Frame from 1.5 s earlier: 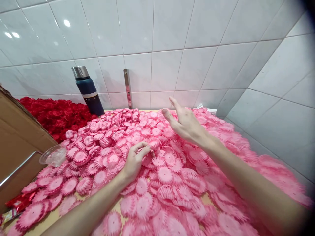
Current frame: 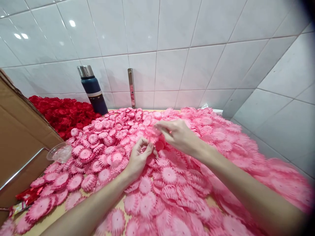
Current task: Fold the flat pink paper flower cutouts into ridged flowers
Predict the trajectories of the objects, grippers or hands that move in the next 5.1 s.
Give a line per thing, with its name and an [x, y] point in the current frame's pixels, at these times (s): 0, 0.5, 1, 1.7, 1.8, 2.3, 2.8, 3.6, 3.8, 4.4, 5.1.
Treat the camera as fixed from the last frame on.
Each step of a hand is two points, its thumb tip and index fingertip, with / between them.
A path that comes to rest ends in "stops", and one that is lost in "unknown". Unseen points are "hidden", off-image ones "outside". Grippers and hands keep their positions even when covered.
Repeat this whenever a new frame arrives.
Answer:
thin pink paper flower: [153, 132] [176, 101] hidden hidden hidden hidden hidden hidden hidden hidden hidden
left hand: [155, 144]/[150, 149] [156, 146]/[154, 150] [157, 149]/[156, 150] [154, 144]/[157, 150] [153, 143]/[156, 150] stops
right hand: [160, 127]/[159, 136] [170, 110]/[173, 99] [159, 145]/[158, 141] [160, 146]/[159, 142] [161, 143]/[158, 142] [160, 135]/[163, 137] [169, 116]/[172, 114] [159, 141]/[157, 141] [159, 139]/[156, 139] [160, 143]/[153, 142] [160, 133]/[156, 132]

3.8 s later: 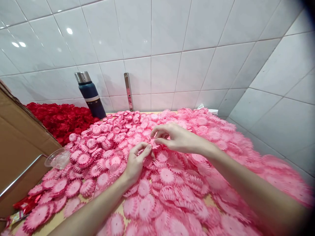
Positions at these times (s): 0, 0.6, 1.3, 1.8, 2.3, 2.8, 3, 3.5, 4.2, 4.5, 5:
left hand: [152, 146]/[152, 153] [151, 145]/[153, 152] [153, 147]/[151, 152] [151, 146]/[155, 152] [155, 148]/[153, 153] [151, 157]/[152, 138] [153, 152]/[146, 135] [145, 143]/[149, 147] [145, 142]/[157, 151] [156, 150]/[152, 140] [155, 148]/[154, 144]
right hand: [156, 141]/[153, 142] [156, 145]/[150, 144] [156, 135]/[152, 134] [156, 142]/[160, 135] [158, 122]/[161, 122] [158, 141]/[154, 139] [154, 142]/[155, 141] [157, 138]/[156, 141] [154, 141]/[153, 139] [153, 138]/[154, 137] [153, 137]/[155, 140]

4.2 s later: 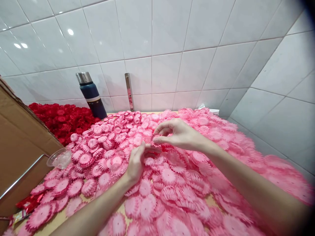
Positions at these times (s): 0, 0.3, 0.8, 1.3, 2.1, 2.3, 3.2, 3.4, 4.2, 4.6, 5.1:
left hand: [146, 142]/[158, 151] [157, 150]/[153, 140] [156, 148]/[155, 144] [155, 147]/[150, 138] [158, 152]/[152, 141] [155, 147]/[152, 142] [158, 149]/[154, 141] [158, 149]/[154, 142] [163, 160]/[157, 141] [159, 154]/[155, 141] [157, 149]/[152, 141]
right hand: [155, 141]/[154, 139] [154, 138]/[155, 137] [154, 137]/[156, 140] [165, 117]/[164, 111] [153, 142]/[152, 144] [154, 135]/[153, 128] [155, 118]/[156, 115] unknown

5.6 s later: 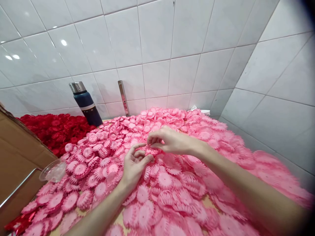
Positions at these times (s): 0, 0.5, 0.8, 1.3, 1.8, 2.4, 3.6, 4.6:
right hand: [154, 146]/[153, 150] [158, 125]/[157, 125] [153, 154]/[153, 148] [153, 152]/[152, 146] [153, 155]/[155, 149] [154, 148]/[153, 148] [157, 142]/[155, 144] [157, 145]/[153, 146]

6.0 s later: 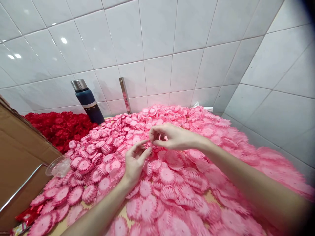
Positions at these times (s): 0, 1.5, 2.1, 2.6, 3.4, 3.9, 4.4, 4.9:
stack of pink paper flower cutouts: [151, 144] [150, 144] [145, 145] [145, 142] [147, 147] stops
left hand: [152, 149]/[148, 141] [149, 147]/[149, 146] [144, 146]/[144, 145] [144, 147]/[145, 142] [148, 150]/[146, 147] [148, 150]/[144, 148] [151, 152]/[143, 145] [151, 152]/[146, 143]
right hand: [158, 143]/[153, 144] [160, 137]/[158, 138] [163, 128]/[160, 132] [147, 146]/[148, 143] [147, 144]/[146, 147] [148, 140]/[147, 144] [158, 121]/[159, 124] [149, 149]/[147, 144]

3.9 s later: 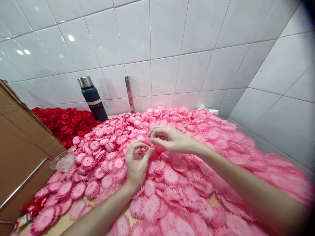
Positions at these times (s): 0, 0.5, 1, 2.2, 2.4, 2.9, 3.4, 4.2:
left hand: [153, 149]/[148, 147] [155, 152]/[148, 144] [156, 151]/[151, 142] stops
right hand: [153, 139]/[152, 144] [164, 120]/[164, 124] [154, 149]/[152, 143] [158, 145]/[161, 138] [156, 147]/[158, 140] stops

